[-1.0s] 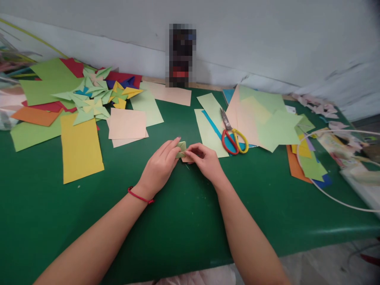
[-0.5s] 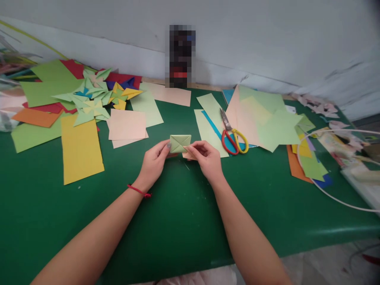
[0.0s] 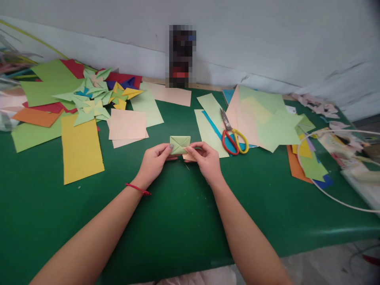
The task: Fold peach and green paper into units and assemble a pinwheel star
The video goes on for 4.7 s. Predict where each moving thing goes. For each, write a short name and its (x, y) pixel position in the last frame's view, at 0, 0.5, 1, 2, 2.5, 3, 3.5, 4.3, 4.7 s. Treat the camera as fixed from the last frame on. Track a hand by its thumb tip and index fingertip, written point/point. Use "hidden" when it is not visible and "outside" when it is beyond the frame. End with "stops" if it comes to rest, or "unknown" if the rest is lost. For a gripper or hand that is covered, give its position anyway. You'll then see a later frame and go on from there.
folded green paper unit: (180, 145) (178, 144) (177, 144) (172, 146) (171, 146) (172, 145) (175, 148) (168, 144) (167, 143)
small folded peach paper unit: (189, 157) (187, 156) (186, 156) (182, 156) (182, 157) (183, 156) (185, 159) (180, 154) (179, 152)
left hand: (174, 146)/(179, 145) (171, 145)/(176, 143) (172, 144)/(176, 143) (173, 146)/(176, 150) (169, 143)/(176, 151) (178, 149)/(175, 150) (179, 154)/(178, 151) (175, 149)/(172, 147) (173, 148)/(171, 147)
right hand: (189, 148)/(190, 148) (188, 149)/(188, 148) (187, 149)/(187, 148) (187, 151)/(184, 150) (186, 151)/(184, 152) (186, 150)/(185, 150) (185, 154)/(186, 155) (184, 154)/(185, 158) (184, 154)/(183, 155)

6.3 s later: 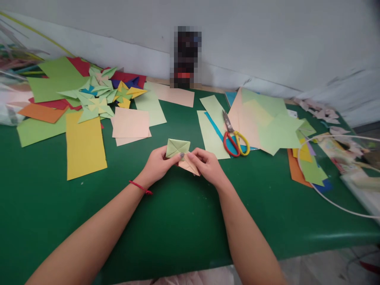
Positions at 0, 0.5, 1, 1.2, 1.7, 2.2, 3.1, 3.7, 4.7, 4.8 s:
folded green paper unit: (178, 148) (173, 144) (170, 142) (170, 142) (168, 141) (168, 142) (198, 115) stops
small folded peach paper unit: (188, 164) (184, 156) (182, 153) (182, 153) (182, 152) (182, 152) (196, 124) stops
peach paper square: (131, 123) (131, 123) (131, 123) (131, 123) (131, 123) (131, 123) (131, 121) (134, 124) (186, 151) (184, 150)
left hand: (182, 155)/(180, 154) (179, 149)/(176, 151) (176, 147)/(174, 147) (176, 147)/(174, 147) (176, 146)/(173, 147) (176, 145)/(173, 148) (153, 138)/(145, 118) (147, 132)/(145, 135) (172, 151)/(174, 147) (170, 149)/(173, 145)
right hand: (189, 155)/(191, 163) (188, 156)/(191, 163) (188, 158)/(192, 163) (188, 158)/(194, 164) (191, 157)/(194, 163) (190, 158)/(196, 163) (207, 140)/(217, 130) (200, 144)/(196, 143) (193, 151)/(193, 152) (196, 149)/(194, 149)

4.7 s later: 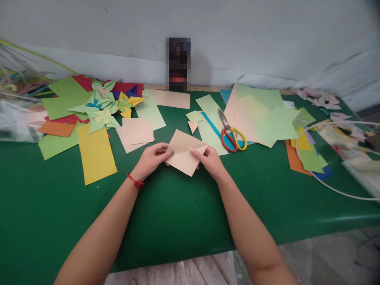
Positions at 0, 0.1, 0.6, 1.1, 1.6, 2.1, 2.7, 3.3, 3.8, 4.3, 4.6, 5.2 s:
peach paper square: (185, 152) (184, 151) (182, 149) (183, 145) (183, 143) (185, 142) (181, 149) (187, 147) (181, 145) (190, 147) (184, 151) (189, 159)
left hand: (173, 153)/(174, 149) (171, 152)/(174, 147) (169, 154)/(172, 147) (169, 151)/(169, 148) (172, 150)/(166, 139) (181, 155)/(177, 152) (181, 155)/(178, 170) (171, 148)/(171, 156) (172, 151)/(170, 158) (175, 151)/(182, 159) (178, 155)/(176, 158) (179, 163)/(186, 162)
right hand: (192, 152)/(192, 152) (195, 149)/(193, 149) (196, 148)/(194, 147) (195, 148)/(194, 143) (192, 149)/(192, 146) (190, 149)/(190, 151) (182, 155)/(183, 164) (186, 150)/(186, 158) (202, 142)/(199, 149) (193, 148)/(192, 148) (188, 150)/(187, 147) (188, 154)/(189, 145)

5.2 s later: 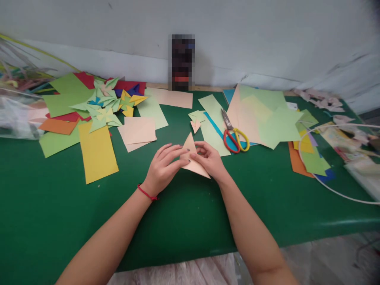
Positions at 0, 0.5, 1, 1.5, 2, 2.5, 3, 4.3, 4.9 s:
peach paper square: (192, 159) (188, 159) (187, 149) (186, 144) stops
left hand: (181, 163)/(189, 162) (184, 166)/(186, 169) (180, 152)/(185, 154) (181, 150)/(181, 151) (182, 143)/(182, 141) (182, 142)/(183, 143) (183, 144)/(183, 142) (181, 149)/(182, 148) (181, 152)/(188, 147)
right hand: (191, 154)/(191, 145) (192, 152)/(190, 148) (191, 142)/(186, 142) (196, 149)/(190, 148) (190, 143)/(190, 146) (190, 143)/(190, 146) (187, 145)/(188, 145) (197, 142)/(194, 137) (196, 146)/(194, 144)

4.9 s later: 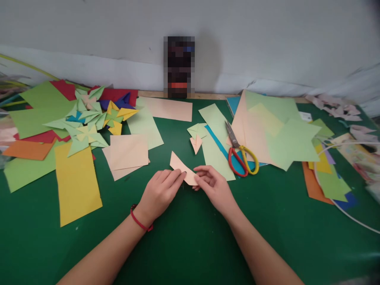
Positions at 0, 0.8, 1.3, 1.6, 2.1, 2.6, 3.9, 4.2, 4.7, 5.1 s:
peach paper square: (185, 171) (187, 171) (184, 171) (183, 170) (185, 166) stops
left hand: (179, 182)/(187, 174) (179, 180)/(181, 163) (173, 170)/(179, 159) (174, 175)/(182, 165) (182, 177)/(184, 174) (179, 168)/(179, 172) (180, 167)/(184, 165) (183, 168)/(185, 165) (177, 171)/(183, 165) (167, 171)/(173, 164)
right hand: (198, 175)/(195, 170) (200, 170)/(196, 163) (196, 175)/(189, 172) (194, 173)/(191, 173) (192, 172)/(190, 172) (195, 166)/(196, 167) (194, 163)/(194, 165) (195, 164)/(194, 169) (198, 167)/(198, 171) (205, 166)/(204, 170)

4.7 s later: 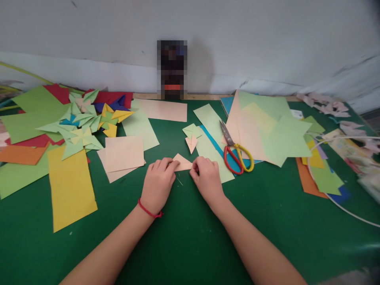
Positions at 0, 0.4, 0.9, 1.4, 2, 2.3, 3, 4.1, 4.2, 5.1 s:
left hand: (173, 171)/(179, 165) (163, 171)/(169, 165) (175, 174)/(176, 167) (181, 181)/(185, 174) (178, 171)/(178, 160) (178, 171)/(180, 165) (178, 167)/(174, 167) (181, 167)/(178, 166) stops
right hand: (195, 167)/(194, 170) (201, 166)/(200, 169) (201, 161)/(203, 164) (190, 169)/(186, 163) (189, 171)/(182, 166) (184, 178)/(177, 177) (187, 170)/(187, 169) (185, 168)/(188, 165) stops

